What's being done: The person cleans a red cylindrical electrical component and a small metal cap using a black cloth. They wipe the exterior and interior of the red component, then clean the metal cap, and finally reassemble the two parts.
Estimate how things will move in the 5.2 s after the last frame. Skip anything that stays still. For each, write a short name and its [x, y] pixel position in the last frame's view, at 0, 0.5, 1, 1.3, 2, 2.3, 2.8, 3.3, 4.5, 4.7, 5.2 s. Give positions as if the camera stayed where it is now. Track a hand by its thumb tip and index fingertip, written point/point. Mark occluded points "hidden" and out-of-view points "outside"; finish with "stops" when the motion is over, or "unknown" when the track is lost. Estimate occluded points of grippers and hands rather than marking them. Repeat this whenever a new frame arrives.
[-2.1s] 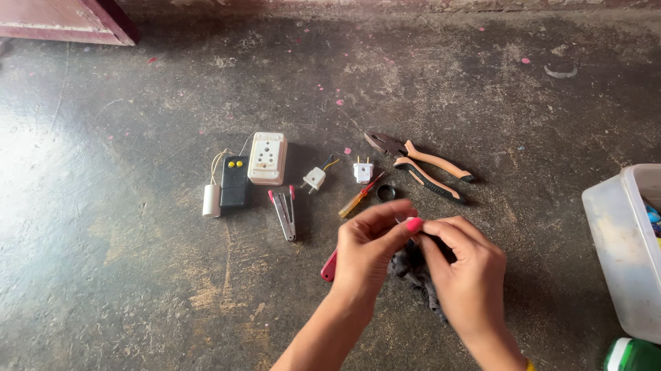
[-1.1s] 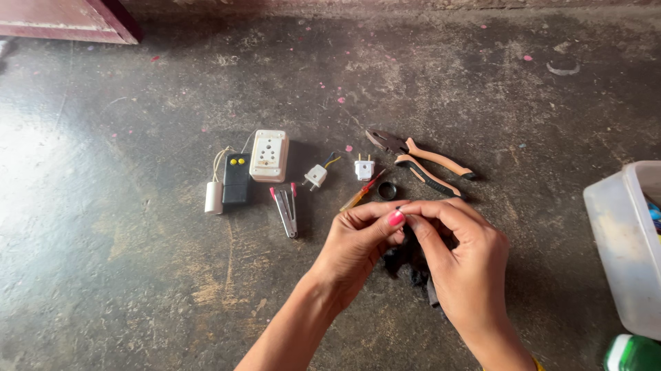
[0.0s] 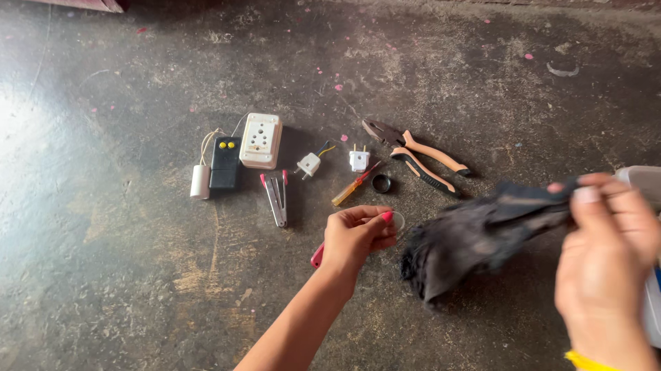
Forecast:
black cloth: [477, 237] [425, 249] [439, 237] [424, 238] [446, 217] stops
red flashlight body: [324, 244] [324, 244] [324, 244] [324, 244] [324, 244] [335, 210] [343, 217] [329, 235] [275, 244] [269, 236] [279, 240]
black ring cap: [382, 182] [382, 182] [382, 182] [382, 182] [382, 182] [382, 182] [382, 182] [382, 182] [347, 220] [341, 220] [344, 228]
small clear round lens: [395, 222] [408, 226] [383, 220] [369, 217] [339, 210] [386, 191] [394, 209] hidden hidden [367, 227] [374, 226]
left hand: [389, 211]/[392, 211] [400, 225]/[404, 219] [397, 226]/[396, 223] [389, 227]/[393, 224] [327, 207]/[328, 198] [354, 227]/[343, 192] [358, 240]/[360, 199] [343, 253]/[371, 218] [343, 247]/[330, 210] [336, 244]/[327, 208] [342, 252]/[333, 217]
right hand: [585, 182]/[581, 179] [424, 225]/[424, 218] [410, 213]/[428, 221] [423, 199]/[431, 205] [351, 208]/[344, 197] [394, 189]/[384, 183] [400, 204]/[390, 205] [393, 205]/[399, 191] [338, 232]/[339, 222] [372, 210]/[359, 198] [381, 225]/[385, 210]

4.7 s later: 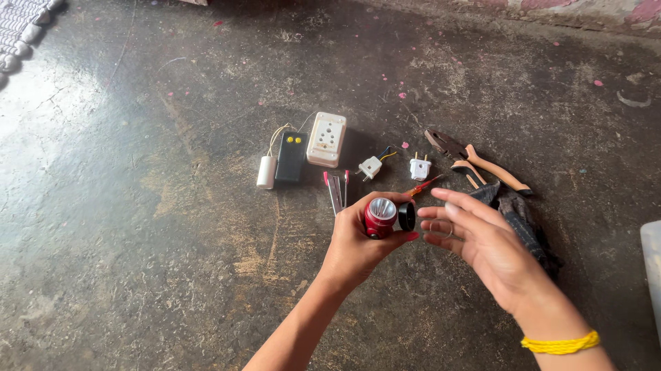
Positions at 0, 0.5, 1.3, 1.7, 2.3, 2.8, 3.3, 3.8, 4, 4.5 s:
red flashlight body: [379, 220] [384, 225] [385, 220] [385, 222] [399, 224] [414, 228] [434, 225] [420, 228] [409, 227] [432, 215]
black ring cap: [407, 216] [409, 225] [418, 223] [420, 226] [430, 223] [431, 221] [432, 222] [427, 226] [423, 229] [427, 212]
small clear round lens: [442, 227] [445, 226] [424, 223] [422, 227] [431, 223] [433, 220] [431, 223] [429, 226] [428, 227] [430, 211]
left hand: [416, 238]/[408, 203] [420, 247]/[411, 212] [426, 243]/[418, 207] [426, 248]/[421, 211] [436, 257]/[417, 203] [421, 248]/[400, 213] [434, 246]/[409, 226] [430, 249]/[409, 223] [423, 245]/[415, 218] [430, 231]/[420, 207]
right hand: [453, 210]/[433, 197] [455, 226]/[457, 212] [433, 232]/[434, 227] [432, 235]/[435, 230] [438, 227]/[441, 203] [456, 215]/[443, 208] [452, 220]/[442, 212] [439, 236]/[433, 212] [422, 243]/[426, 214] [442, 236]/[439, 186]

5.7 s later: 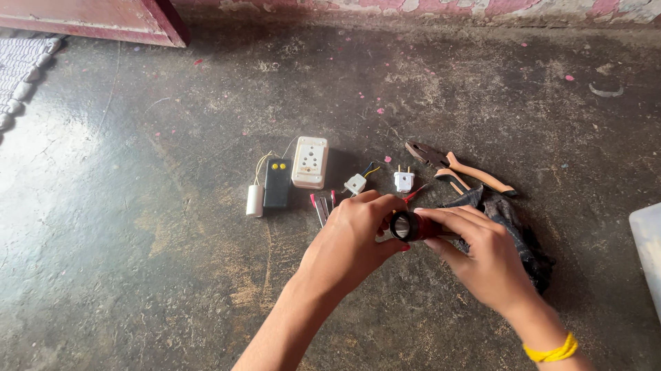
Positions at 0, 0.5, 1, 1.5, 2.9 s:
red flashlight body: [424, 227] [428, 235] [432, 230] [401, 219] [407, 254]
black ring cap: [404, 226] [415, 218] [415, 211] [414, 209] [430, 249]
small clear round lens: [402, 226] [413, 214] [412, 209] [416, 207] hidden
left hand: [403, 249]/[402, 213] [419, 252]/[438, 199] [418, 238]/[406, 180] [415, 238]/[403, 203] [408, 273]/[400, 259]
right hand: [428, 243]/[420, 209] [437, 238]/[420, 220] [442, 233]/[424, 214] [423, 237]/[415, 195] [414, 256]/[447, 250]

